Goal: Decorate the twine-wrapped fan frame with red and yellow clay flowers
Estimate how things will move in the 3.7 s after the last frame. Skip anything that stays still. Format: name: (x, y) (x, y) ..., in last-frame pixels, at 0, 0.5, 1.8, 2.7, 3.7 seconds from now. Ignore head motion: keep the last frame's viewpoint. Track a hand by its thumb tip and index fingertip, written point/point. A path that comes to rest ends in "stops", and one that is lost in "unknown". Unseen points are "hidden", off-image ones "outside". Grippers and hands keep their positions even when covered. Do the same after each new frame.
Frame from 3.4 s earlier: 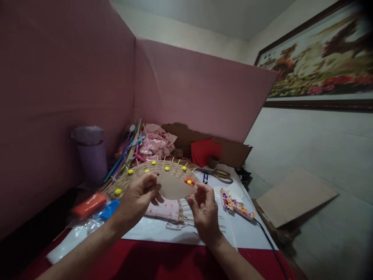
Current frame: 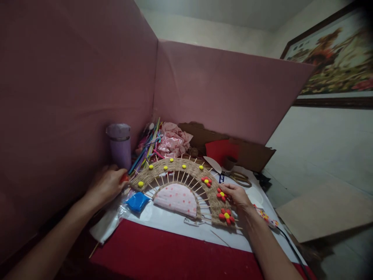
twine-wrapped fan frame: (180, 184) (182, 184) (192, 189) (190, 189) (180, 183)
orange clay packet: (124, 179) (131, 185) stops
red clay packet: hidden hidden (142, 181) (150, 169) (147, 176)
left hand: (128, 179)/(130, 175) (148, 173)/(151, 165) (146, 172)/(152, 170) (148, 160)/(149, 161) (145, 167)/(143, 166)
right hand: (217, 185)/(219, 188) (219, 184)/(221, 186) (230, 186)/(232, 186) (229, 186)/(230, 187) (225, 173)/(222, 179)

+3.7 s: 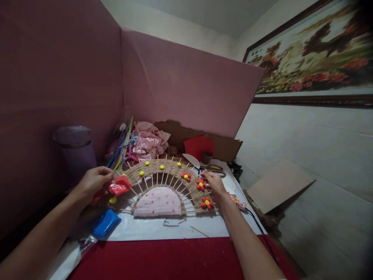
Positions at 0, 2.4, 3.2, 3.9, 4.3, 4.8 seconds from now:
red clay packet: (119, 185) (179, 192) (178, 194) (176, 195) (183, 187) (179, 193)
blue clay packet: (106, 224) (106, 224) (100, 174) (169, 142) (173, 157) hidden
right hand: (202, 169)/(199, 175) (181, 192)/(180, 188) (179, 193)/(177, 189) (177, 195)/(175, 191) (186, 183)/(183, 184) (181, 187)/(179, 189)

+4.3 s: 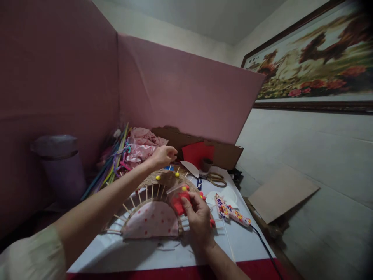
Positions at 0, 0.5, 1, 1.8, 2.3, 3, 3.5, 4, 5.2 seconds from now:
red clay packet: (180, 202) (176, 211) (173, 216) (161, 200) (170, 204) (162, 206) (158, 206) (161, 210) (160, 209)
left hand: (175, 158)/(176, 154) (169, 197)/(167, 202) (164, 208)/(165, 209) (167, 218)/(165, 225) (165, 214)/(160, 227) (164, 218)/(157, 231) (162, 212)/(154, 229) (156, 205)/(153, 213) (161, 202)/(161, 201)
right hand: (183, 198)/(181, 199) (177, 204)/(176, 205) (175, 209)/(172, 209) (173, 216)/(168, 225) (174, 213)/(172, 226) (167, 220)/(168, 228) (170, 221)/(162, 215) (175, 218)/(163, 203) (174, 218)/(167, 201)

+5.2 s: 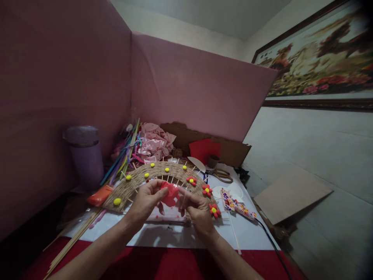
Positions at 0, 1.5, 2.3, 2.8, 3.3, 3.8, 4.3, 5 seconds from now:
left hand: (172, 188)/(171, 188) (170, 185)/(170, 193) (170, 186)/(170, 192) (169, 185)/(168, 195) (169, 184)/(168, 192) (174, 190)/(173, 195) (173, 189)/(176, 203) (176, 195)/(178, 198)
right hand: (183, 204)/(177, 188) (185, 210)/(172, 196) (186, 214)/(169, 196) (187, 214)/(168, 196) (182, 216)/(168, 190) (184, 217)/(170, 192) (180, 219)/(172, 193) (177, 211)/(172, 189)

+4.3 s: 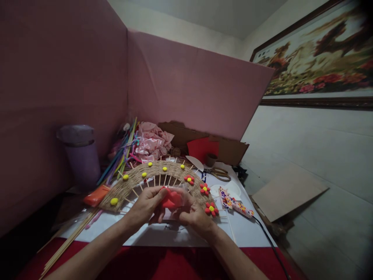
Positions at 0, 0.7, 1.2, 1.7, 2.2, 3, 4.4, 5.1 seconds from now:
left hand: (170, 188)/(173, 202) (173, 194)/(175, 197) (174, 195)/(177, 195) (175, 198)/(179, 195) (168, 188)/(171, 193) (171, 191)/(167, 198) stops
right hand: (177, 218)/(169, 192) (174, 211)/(169, 188) (173, 207)/(170, 192) (170, 214)/(166, 196) (177, 209)/(176, 192) (177, 216)/(173, 198) (177, 204)/(172, 194) (178, 208)/(172, 194)

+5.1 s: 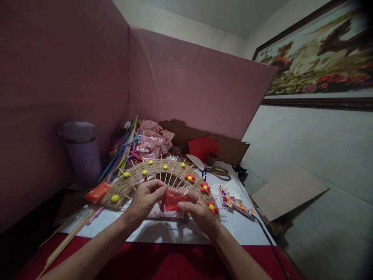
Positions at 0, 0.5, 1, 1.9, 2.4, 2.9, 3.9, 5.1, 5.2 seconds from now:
red clay packet: (175, 200) (177, 200) (176, 201) (175, 200) (176, 201) (175, 202) (173, 195) (175, 192) (176, 194)
right hand: (179, 206)/(172, 191) (178, 206)/(174, 197) (177, 207)/(171, 191) (177, 207)/(170, 192) (175, 209)/(171, 198) (174, 210)/(169, 199) (174, 203)/(172, 193) (174, 201)/(173, 186) (173, 202)/(171, 187)

